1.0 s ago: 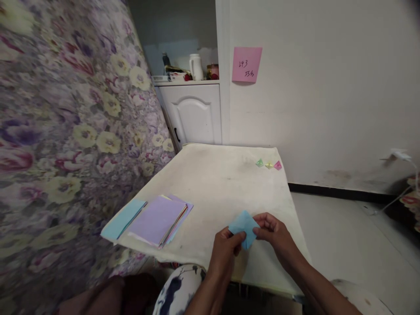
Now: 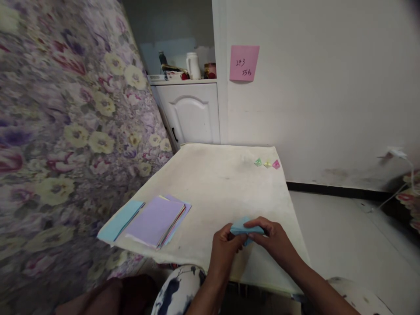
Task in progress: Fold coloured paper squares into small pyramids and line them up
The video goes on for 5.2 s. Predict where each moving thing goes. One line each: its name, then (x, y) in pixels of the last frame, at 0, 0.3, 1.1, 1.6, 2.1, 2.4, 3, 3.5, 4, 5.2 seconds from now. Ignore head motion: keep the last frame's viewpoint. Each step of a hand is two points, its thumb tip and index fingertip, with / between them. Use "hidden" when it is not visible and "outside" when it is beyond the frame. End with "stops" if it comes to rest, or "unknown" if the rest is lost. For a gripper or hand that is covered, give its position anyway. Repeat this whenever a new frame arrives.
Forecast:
light blue folded paper: (245, 228) (246, 229) (246, 233) (249, 236) (250, 237) (249, 237) (248, 234) (244, 230) stops
left hand: (245, 236)/(244, 236) (245, 235)/(243, 235) (245, 232)/(242, 226) (243, 230)/(244, 237) (246, 233)/(245, 242) (246, 232)/(245, 241) (246, 232)/(246, 237) (248, 234)/(244, 237) (249, 233)/(247, 237) (241, 239)/(245, 224)
right hand: (250, 235)/(246, 228) (251, 234)/(247, 229) (251, 233)/(251, 238) (253, 231)/(256, 236) (254, 224)/(255, 235) (252, 229)/(255, 235) (250, 232)/(255, 236) (253, 229)/(253, 220) (256, 232)/(250, 229) (255, 238)/(246, 239)

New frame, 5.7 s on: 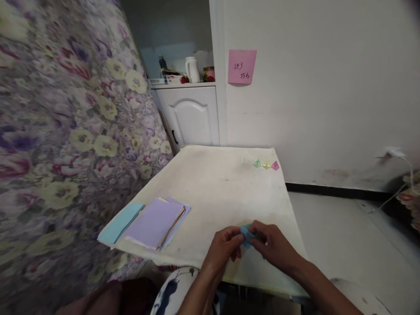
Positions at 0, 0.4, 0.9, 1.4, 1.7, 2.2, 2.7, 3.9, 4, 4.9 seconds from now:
left hand: (246, 234)/(249, 234) (245, 232)/(244, 237) (245, 233)/(247, 236) (245, 231)/(239, 234) (243, 226)/(246, 230) (241, 226)/(248, 226) (246, 233)/(239, 217) (248, 231)/(246, 240) (249, 233)/(247, 240) (252, 240)/(250, 240)
right hand: (250, 239)/(252, 243) (248, 243)/(249, 248) (252, 236)/(253, 240) (248, 233)/(254, 235) (251, 225)/(255, 232) (249, 226)/(256, 235) (246, 230)/(247, 219) (248, 227)/(250, 221) (248, 225)/(251, 226) (249, 224)/(253, 228)

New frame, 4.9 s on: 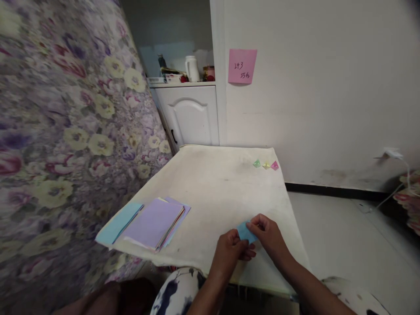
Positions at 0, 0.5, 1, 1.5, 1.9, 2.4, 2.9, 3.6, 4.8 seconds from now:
left hand: (251, 241)/(249, 240) (252, 241)/(250, 240) (248, 236)/(246, 240) (240, 229)/(239, 238) (239, 230)/(238, 236) (240, 231)/(235, 229) (239, 233)/(239, 233) (241, 233)/(241, 229) (239, 231)/(237, 225)
right hand: (248, 224)/(252, 229) (250, 223)/(254, 230) (247, 227)/(250, 226) (244, 228)/(247, 233) (244, 228)/(248, 233) (245, 229)/(246, 224) (252, 233)/(248, 232) (249, 231)/(248, 230) (249, 227)/(249, 224)

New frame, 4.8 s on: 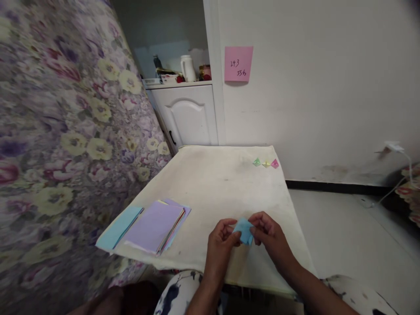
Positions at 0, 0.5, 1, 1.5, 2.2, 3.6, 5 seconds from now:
left hand: (241, 232)/(239, 226) (243, 232)/(243, 241) (242, 232)/(236, 221) (241, 234)/(243, 224) (242, 233)/(245, 225) (241, 232)/(242, 232) (239, 234)/(242, 241)
right hand: (251, 228)/(251, 224) (247, 232)/(250, 223) (247, 233)/(246, 229) (247, 232)/(245, 227) (248, 233)/(246, 229) (250, 231)/(251, 234) (254, 229)/(249, 226)

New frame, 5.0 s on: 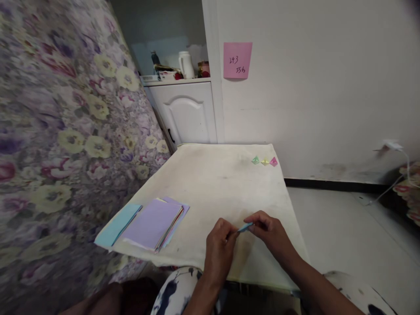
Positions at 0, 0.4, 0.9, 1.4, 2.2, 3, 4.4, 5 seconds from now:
left hand: (236, 231)/(238, 239) (235, 232)/(239, 239) (238, 232)/(240, 239) (239, 230)/(237, 237) (243, 229)/(240, 233) (243, 231)/(247, 233) (243, 231)/(248, 231) (242, 235)/(246, 223)
right hand: (251, 227)/(246, 223) (248, 231)/(244, 226) (247, 231)/(249, 234) (247, 228)/(247, 230) (248, 229)/(245, 225) (251, 233)/(246, 232) (250, 232)/(247, 229) (248, 232)/(243, 234)

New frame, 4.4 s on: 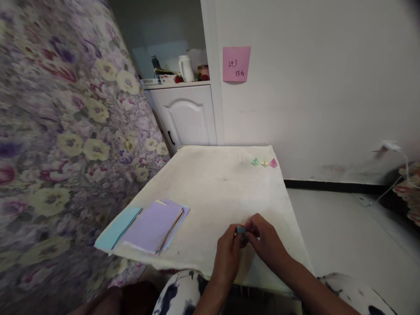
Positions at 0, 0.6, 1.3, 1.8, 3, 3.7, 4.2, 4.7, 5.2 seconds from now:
light blue folded paper: (241, 231) (240, 232) (240, 229) (242, 231) (245, 236) (244, 234) (245, 237) (245, 240) (242, 234)
left hand: (243, 233)/(248, 233) (243, 237)/(246, 225) (242, 234)/(243, 223) (243, 235)/(242, 224) (242, 231)/(245, 240) (239, 230)/(242, 237) (242, 233)/(248, 239) (242, 235)/(247, 246) (243, 233)/(242, 242)
right hand: (251, 234)/(248, 231) (248, 234)/(244, 236) (246, 233)/(240, 235) (245, 239)/(243, 241) (246, 231)/(251, 235) (246, 229)/(250, 230) (246, 231)/(249, 235) stops

